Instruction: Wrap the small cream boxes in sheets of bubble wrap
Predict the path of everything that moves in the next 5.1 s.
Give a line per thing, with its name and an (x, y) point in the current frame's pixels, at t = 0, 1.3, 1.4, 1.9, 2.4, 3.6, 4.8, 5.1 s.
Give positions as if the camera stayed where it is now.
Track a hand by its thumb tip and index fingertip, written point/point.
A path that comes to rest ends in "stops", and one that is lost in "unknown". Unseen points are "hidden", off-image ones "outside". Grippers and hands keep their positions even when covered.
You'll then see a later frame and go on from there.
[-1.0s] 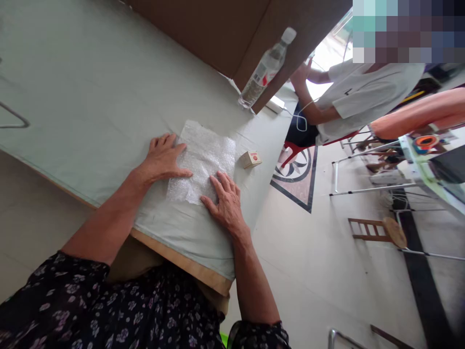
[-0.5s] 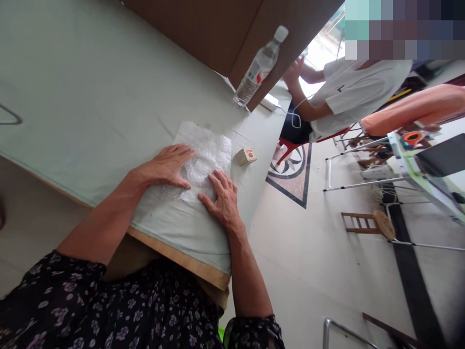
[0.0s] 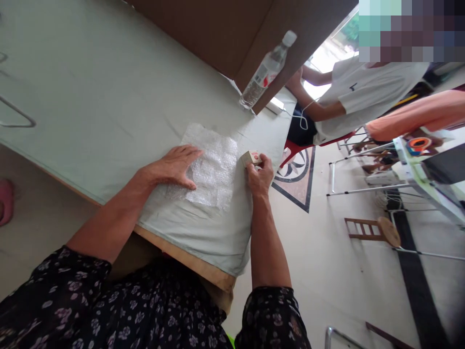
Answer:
small cream box: (251, 160) (210, 166) (210, 166) (210, 166) (208, 168) hidden hidden hidden
bubble wrap sheet: (206, 168) (206, 168) (207, 163) (211, 153) (209, 154) (206, 156) (220, 160) (222, 164)
left hand: (195, 186)/(204, 152) (195, 185)/(204, 155) (195, 184)/(205, 156) (211, 167)/(208, 160) (206, 160)/(200, 161) (179, 157)/(167, 145) (205, 164)/(208, 166) (208, 167)/(208, 166)
right hand: (248, 160)/(258, 153) (203, 207)/(202, 196) (205, 201)/(201, 198) (219, 165)/(217, 170) (213, 159)/(213, 165) (202, 172)/(199, 164) (212, 177)/(209, 171) (230, 179)/(239, 173)

